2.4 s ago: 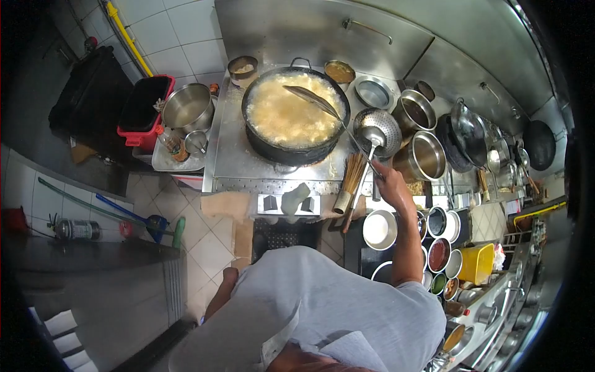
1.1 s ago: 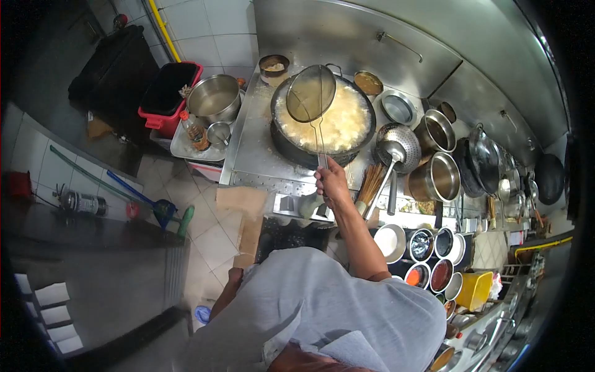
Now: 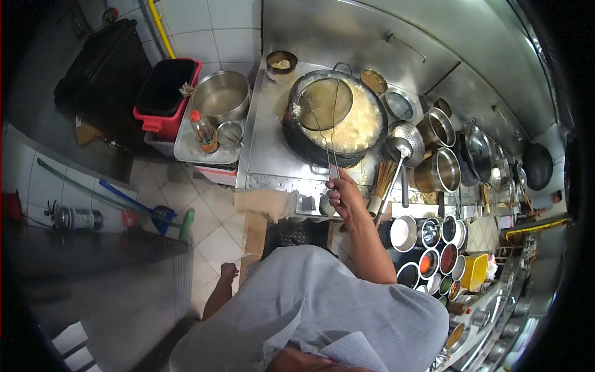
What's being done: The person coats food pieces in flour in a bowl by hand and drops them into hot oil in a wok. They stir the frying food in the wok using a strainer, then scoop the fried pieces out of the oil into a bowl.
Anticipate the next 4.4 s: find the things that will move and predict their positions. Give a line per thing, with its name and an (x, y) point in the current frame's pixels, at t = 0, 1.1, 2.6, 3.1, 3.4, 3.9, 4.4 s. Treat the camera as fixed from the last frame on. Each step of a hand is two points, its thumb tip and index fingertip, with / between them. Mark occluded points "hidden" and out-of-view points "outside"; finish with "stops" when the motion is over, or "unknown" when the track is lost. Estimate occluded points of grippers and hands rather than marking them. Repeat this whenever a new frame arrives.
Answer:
long-handled wire mesh strainer: (324, 105) (311, 40) (383, 97) (370, 105) (370, 118) (365, 111) (382, 111)
left hand: (236, 265)/(237, 265) (231, 261)/(235, 261) (263, 276)/(262, 277) stops
right hand: (332, 179)/(331, 167) (324, 113)/(323, 102) (424, 138)/(418, 127) (414, 146)/(406, 138) (402, 152)/(393, 144) (397, 162)/(391, 152) (407, 172)/(402, 161)

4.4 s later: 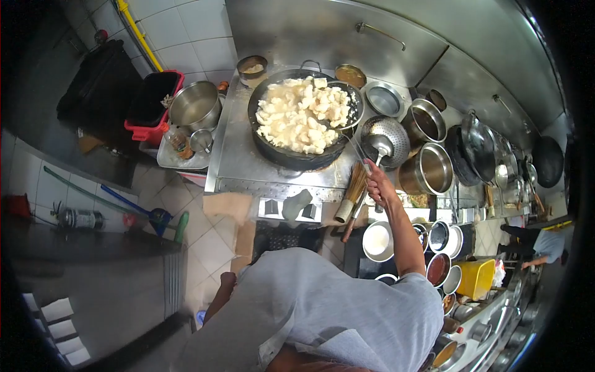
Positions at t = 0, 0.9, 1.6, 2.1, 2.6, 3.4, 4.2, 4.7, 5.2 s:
long-handled wire mesh strainer: (337, 106) (350, 91) (354, 91) (359, 103) (362, 69) (262, 48) (297, 75) (307, 92) (292, 98)
left hand: (236, 281)/(235, 280) (235, 279)/(234, 279) (233, 276)/(232, 278) (234, 277)/(234, 277) (234, 272)/(234, 274) (240, 282)/(238, 282) (235, 269)/(232, 271) (234, 273)/(232, 274) (237, 276)/(235, 278)
right hand: (369, 173)/(366, 161) (371, 166)/(375, 149) (376, 162)/(379, 145) (369, 175)/(372, 163) (369, 165)/(376, 150) (298, 91)/(291, 75) (371, 111)/(358, 100) (394, 122)/(377, 112) (402, 159)/(392, 139)

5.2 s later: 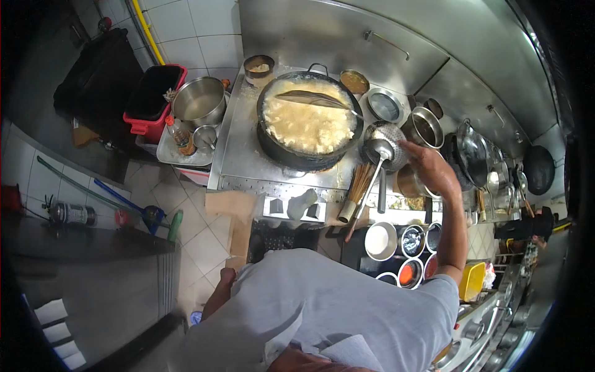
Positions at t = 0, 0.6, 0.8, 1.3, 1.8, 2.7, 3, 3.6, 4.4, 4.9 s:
long-handled wire mesh strainer: (314, 100) (293, 97) (300, 88) (318, 102) (312, 121) (327, 103) (346, 116) (342, 118) (334, 104) (357, 82)
left hand: (236, 276)/(235, 278) (235, 274)/(233, 275) (238, 275)/(238, 275) (234, 273)/(233, 273) (236, 265)/(235, 268) (235, 271)/(234, 273) (236, 267)/(235, 267) (236, 265)/(235, 265) (240, 269)/(237, 269) (238, 271)/(236, 273)
right hand: (414, 161)/(405, 144) (341, 176)/(337, 157) (341, 168)/(337, 149) (369, 178)/(365, 161) (403, 203)/(396, 182) (365, 207)/(365, 189) (359, 213)/(360, 197) (360, 222)/(361, 205) (362, 203)/(362, 188) (388, 172)/(392, 151)

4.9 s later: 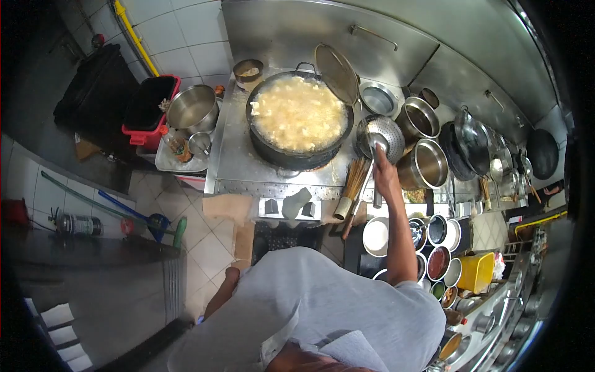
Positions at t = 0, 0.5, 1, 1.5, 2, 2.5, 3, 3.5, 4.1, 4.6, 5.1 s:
long-handled wire mesh strainer: (337, 75) (345, 71) (340, 80) (337, 89) (327, 105) (316, 118) (305, 118) (314, 115) (336, 99) (321, 98) (328, 90)
left hand: (240, 273)/(238, 275) (241, 277)/(240, 279) (240, 276)/(238, 279) (242, 279)/(243, 281) (240, 289)/(241, 286) (239, 286)/(240, 284) (239, 281)/(240, 279) (238, 283)/(238, 282) (234, 276)/(234, 277) stops
right hand: (378, 164)/(380, 143) (389, 146)/(386, 122) (395, 138)/(388, 121) (393, 132)/(384, 115) (378, 149)/(370, 138) (362, 156)/(353, 145) (345, 160)/(339, 151) (351, 170)/(346, 159) (370, 164)/(370, 151) (360, 164)/(360, 146) (377, 172)/(378, 151)

